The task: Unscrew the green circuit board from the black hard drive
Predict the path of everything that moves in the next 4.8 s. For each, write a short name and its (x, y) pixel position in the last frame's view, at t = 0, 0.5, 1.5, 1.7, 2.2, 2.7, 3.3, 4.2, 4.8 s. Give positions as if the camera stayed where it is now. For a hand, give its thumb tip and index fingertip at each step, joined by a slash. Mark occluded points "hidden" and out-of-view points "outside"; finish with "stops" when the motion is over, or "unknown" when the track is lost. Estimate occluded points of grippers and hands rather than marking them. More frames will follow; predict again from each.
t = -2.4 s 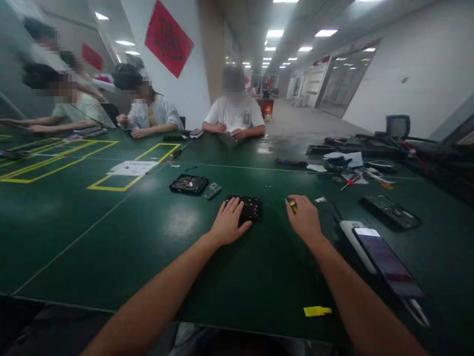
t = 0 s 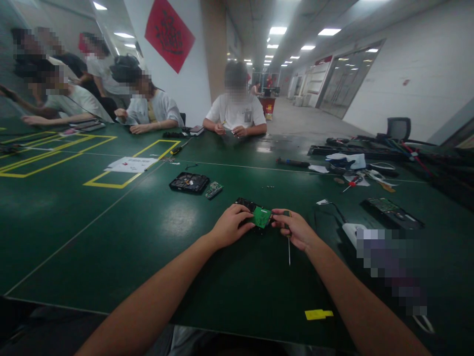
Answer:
green circuit board: (261, 217) (260, 216) (262, 217) (263, 216) (268, 218) (272, 215) (265, 215) stops
black hard drive: (250, 213) (249, 212) (247, 213) (247, 212) (246, 212) (252, 211) (260, 215) stops
left hand: (254, 224)/(256, 217) (253, 226)/(256, 214) (261, 241)/(268, 216) (261, 241)/(266, 218) (272, 245)/(269, 213) (274, 241)/(274, 212) (267, 187)/(265, 182) (273, 188)/(272, 183) (280, 191)/(280, 186)
right hand: (274, 217)/(274, 211) (272, 218)/(273, 209) (270, 220)/(271, 211) (271, 220)/(271, 211) (271, 218)/(272, 208) (279, 208)/(282, 199) (284, 207)/(282, 198) (284, 206)/(282, 201) (283, 206)/(281, 203)

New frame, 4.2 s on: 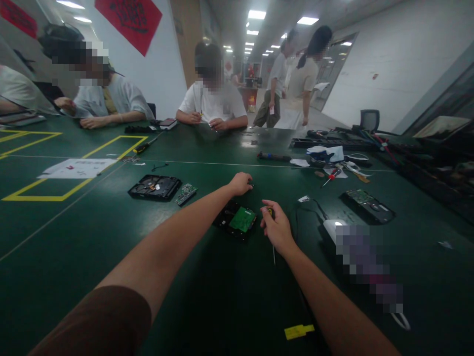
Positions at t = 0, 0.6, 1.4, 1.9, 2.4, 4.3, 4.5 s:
left hand: (254, 186)/(253, 180) (262, 189)/(261, 183) (252, 190)/(257, 190) (253, 189)/(252, 184) unknown

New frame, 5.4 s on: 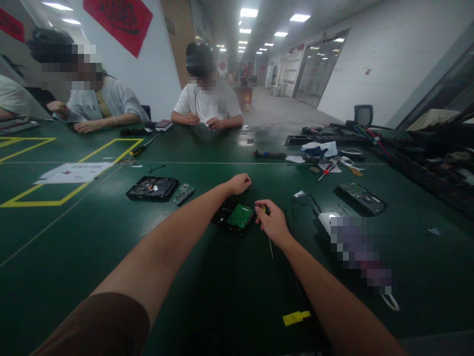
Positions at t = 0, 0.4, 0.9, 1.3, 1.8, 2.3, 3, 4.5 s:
green circuit board: (240, 216) (240, 216) (240, 216) (240, 216) (240, 216) (240, 216) hidden (251, 221)
yellow and black screwdriver: (268, 231) (267, 231) (268, 232) (268, 232) (268, 231) (268, 231) (268, 240) (279, 236)
tiny metal screw: hidden hidden hidden (247, 184) (246, 185) (250, 186) (247, 207) (258, 210)
right hand: (257, 206)/(255, 203) (256, 206)/(255, 203) (256, 207)/(254, 204) (256, 207)/(254, 204) (256, 207)/(254, 204) (258, 205)/(257, 201) (248, 214)/(249, 208) (258, 209)/(259, 211)

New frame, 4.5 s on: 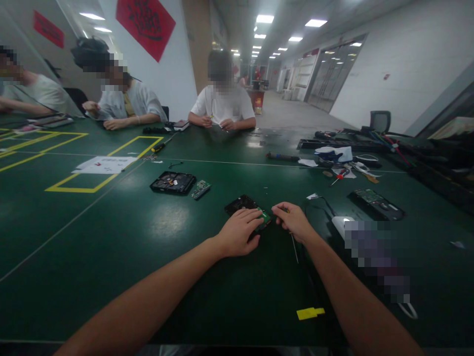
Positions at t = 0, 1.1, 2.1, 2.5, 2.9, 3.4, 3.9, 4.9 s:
tiny metal screw: (272, 209) (272, 213) (270, 219) (269, 219) (270, 214) (269, 218) (270, 218) hidden
left hand: (257, 236)/(266, 220) (255, 233)/(264, 221) (255, 232)/(265, 224) (255, 233)/(264, 224) (255, 232)/(265, 224) (255, 232)/(264, 224) (256, 231)/(264, 224) (251, 236)/(255, 216)
right hand: (272, 208)/(272, 210) (272, 213)/(273, 211) (270, 221)/(272, 219) (270, 222)/(271, 220) (271, 215)/(270, 215) (269, 219)/(271, 216) stops

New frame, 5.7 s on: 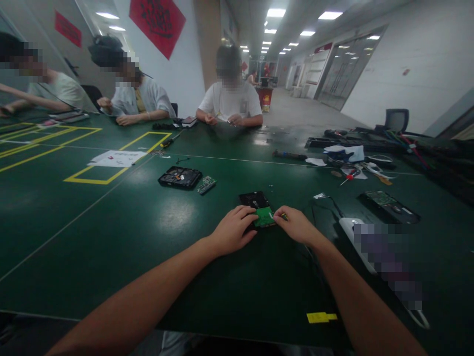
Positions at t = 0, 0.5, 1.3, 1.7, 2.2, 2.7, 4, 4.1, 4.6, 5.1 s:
right hand: (276, 216)/(275, 219) (276, 214)/(276, 217) (276, 217)/(275, 220) (278, 218)/(276, 218) (280, 217)/(276, 217) (278, 214)/(276, 217) (255, 208)/(252, 210) (255, 208)/(252, 210) stops

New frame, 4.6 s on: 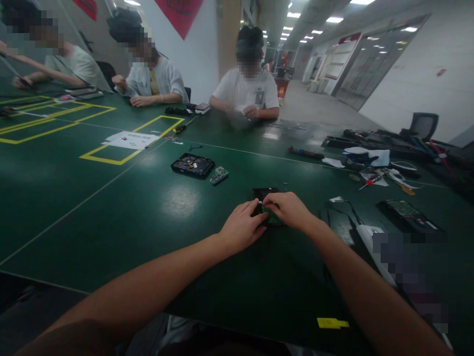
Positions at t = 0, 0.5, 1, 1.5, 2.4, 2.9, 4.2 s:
right hand: (268, 204)/(263, 206) (267, 207)/(266, 209) (267, 204)/(266, 206) (268, 206)/(263, 207) (271, 212)/(262, 209) (271, 210)/(262, 207) (305, 197)/(310, 190)

